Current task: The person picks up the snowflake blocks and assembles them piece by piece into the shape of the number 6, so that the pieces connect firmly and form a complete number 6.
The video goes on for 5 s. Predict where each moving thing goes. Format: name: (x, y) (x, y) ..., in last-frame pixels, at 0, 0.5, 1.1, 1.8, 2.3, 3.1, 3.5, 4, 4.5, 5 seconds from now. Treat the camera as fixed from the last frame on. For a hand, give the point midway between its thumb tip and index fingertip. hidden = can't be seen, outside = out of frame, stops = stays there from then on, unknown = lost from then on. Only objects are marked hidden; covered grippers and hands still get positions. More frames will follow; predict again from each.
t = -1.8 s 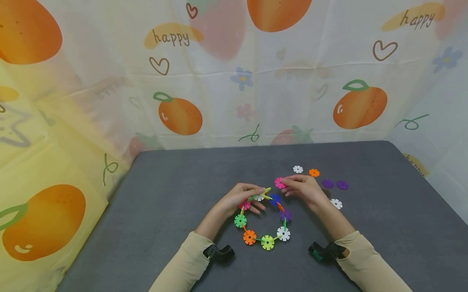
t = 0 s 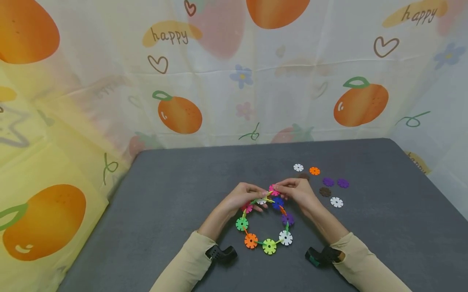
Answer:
pink snowflake block: (274, 190) (270, 187) (268, 189) (266, 190) (265, 190) (265, 190) (265, 191) (263, 190) (261, 193) (261, 194)
brown snowflake block: (303, 176) (303, 176) (303, 177) (289, 178) (275, 187) (273, 188) (273, 189) (270, 190) stops
left hand: (264, 193) (259, 188) stops
right hand: (270, 186) (290, 172) (302, 177) (286, 177) (273, 185) (271, 189) (269, 191) (286, 176) (311, 167) (310, 172)

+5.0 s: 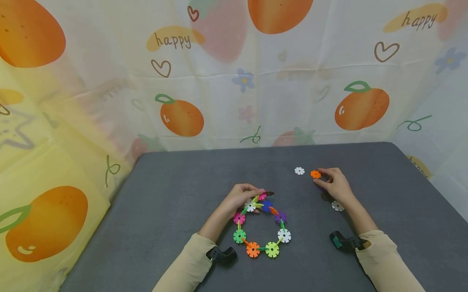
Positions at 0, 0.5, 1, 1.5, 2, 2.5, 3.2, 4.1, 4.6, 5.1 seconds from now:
orange snowflake block: (315, 174) (316, 178) (309, 173) (287, 184) (278, 191) (277, 192) (274, 194) (276, 193) stops
right hand: (311, 175) (312, 178) (307, 171) (285, 181) (275, 188) (273, 189) (271, 191) (273, 189) stops

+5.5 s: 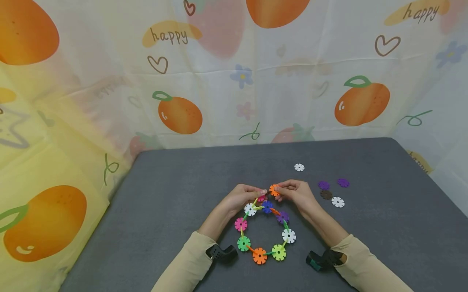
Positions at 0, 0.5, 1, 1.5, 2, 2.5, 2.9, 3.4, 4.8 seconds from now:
ring of multicolored snowflake blocks: (265, 232) (265, 230) (265, 231) (265, 231) (266, 233) (275, 227) (275, 220) (275, 221) (269, 226)
pink snowflake block: (262, 198) (262, 196) (262, 197) (262, 197) (262, 199) (264, 188) stops
brown snowflake block: (268, 194) (268, 191) (268, 192) (269, 193) (269, 194) (271, 185) stops
orange snowflake block: (274, 190) (278, 185) (275, 186) (276, 187) (275, 188) (278, 179) (282, 174) (281, 180) (278, 180)
right hand: (271, 187) (274, 181) (271, 182) (272, 183) (271, 185) (274, 175) (280, 171) (278, 178) (272, 177)

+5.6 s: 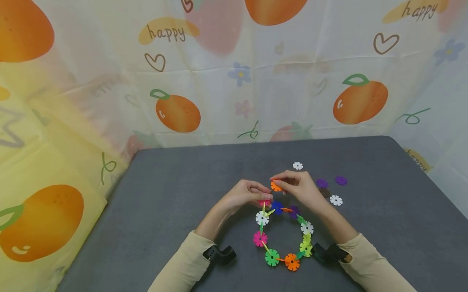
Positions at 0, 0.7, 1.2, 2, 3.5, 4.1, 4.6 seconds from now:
ring of multicolored snowflake blocks: (283, 235) (279, 235) (278, 231) (277, 231) (273, 231) (271, 220) (266, 218)
pink snowflake block: (265, 203) (261, 206) (263, 199) (262, 200) (262, 198) (262, 184) (259, 184)
brown snowflake block: hidden hidden (269, 195) (269, 195) (268, 193) (270, 182) (273, 183)
orange snowflake block: (276, 185) (274, 191) (275, 188) (276, 186) (275, 189) (279, 177) (287, 177)
left hand: (266, 195) (263, 198) (263, 192) (263, 193) (262, 193) (266, 183) (268, 186)
right hand: (268, 181) (267, 188) (269, 184) (270, 182) (270, 185) (273, 173) (283, 177)

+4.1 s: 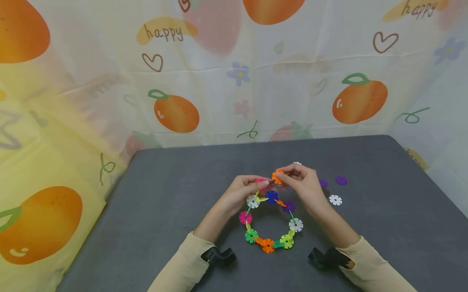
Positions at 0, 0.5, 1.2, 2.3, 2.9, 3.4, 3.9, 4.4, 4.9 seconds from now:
ring of multicolored snowflake blocks: (271, 221) (265, 219) (266, 227) (264, 224) stops
pink snowflake block: (261, 184) (258, 185) (257, 210) (256, 189) (256, 194) (253, 195) stops
brown snowflake block: (269, 182) (272, 183) (274, 206) (263, 186) (262, 191) (260, 192) (258, 192) hidden hidden
orange snowflake block: (278, 177) (285, 178) (290, 201) (269, 179) (270, 188) (266, 189) (265, 189) (263, 185) (263, 185)
white snowflake block: (297, 164) (297, 164) (297, 164) (297, 164) (297, 164) (297, 166) (296, 167) (279, 180) (273, 187)
left hand: (265, 183) (266, 187) (270, 211) (258, 184) stops
right hand: (272, 173) (282, 178) (289, 204) (269, 180) (285, 172) (295, 166) (293, 167) (275, 180) (268, 188)

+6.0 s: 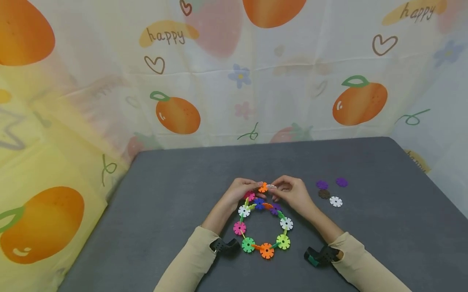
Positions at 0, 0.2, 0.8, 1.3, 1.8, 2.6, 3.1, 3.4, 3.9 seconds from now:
purple snowflake block: (322, 185) (322, 185) (322, 185) (321, 184) (320, 183) (318, 183) (294, 180) (284, 184) (278, 187)
right hand: (265, 188) (266, 190) (266, 190) (283, 180) (311, 184) (313, 180) (291, 178) (281, 182) (276, 184)

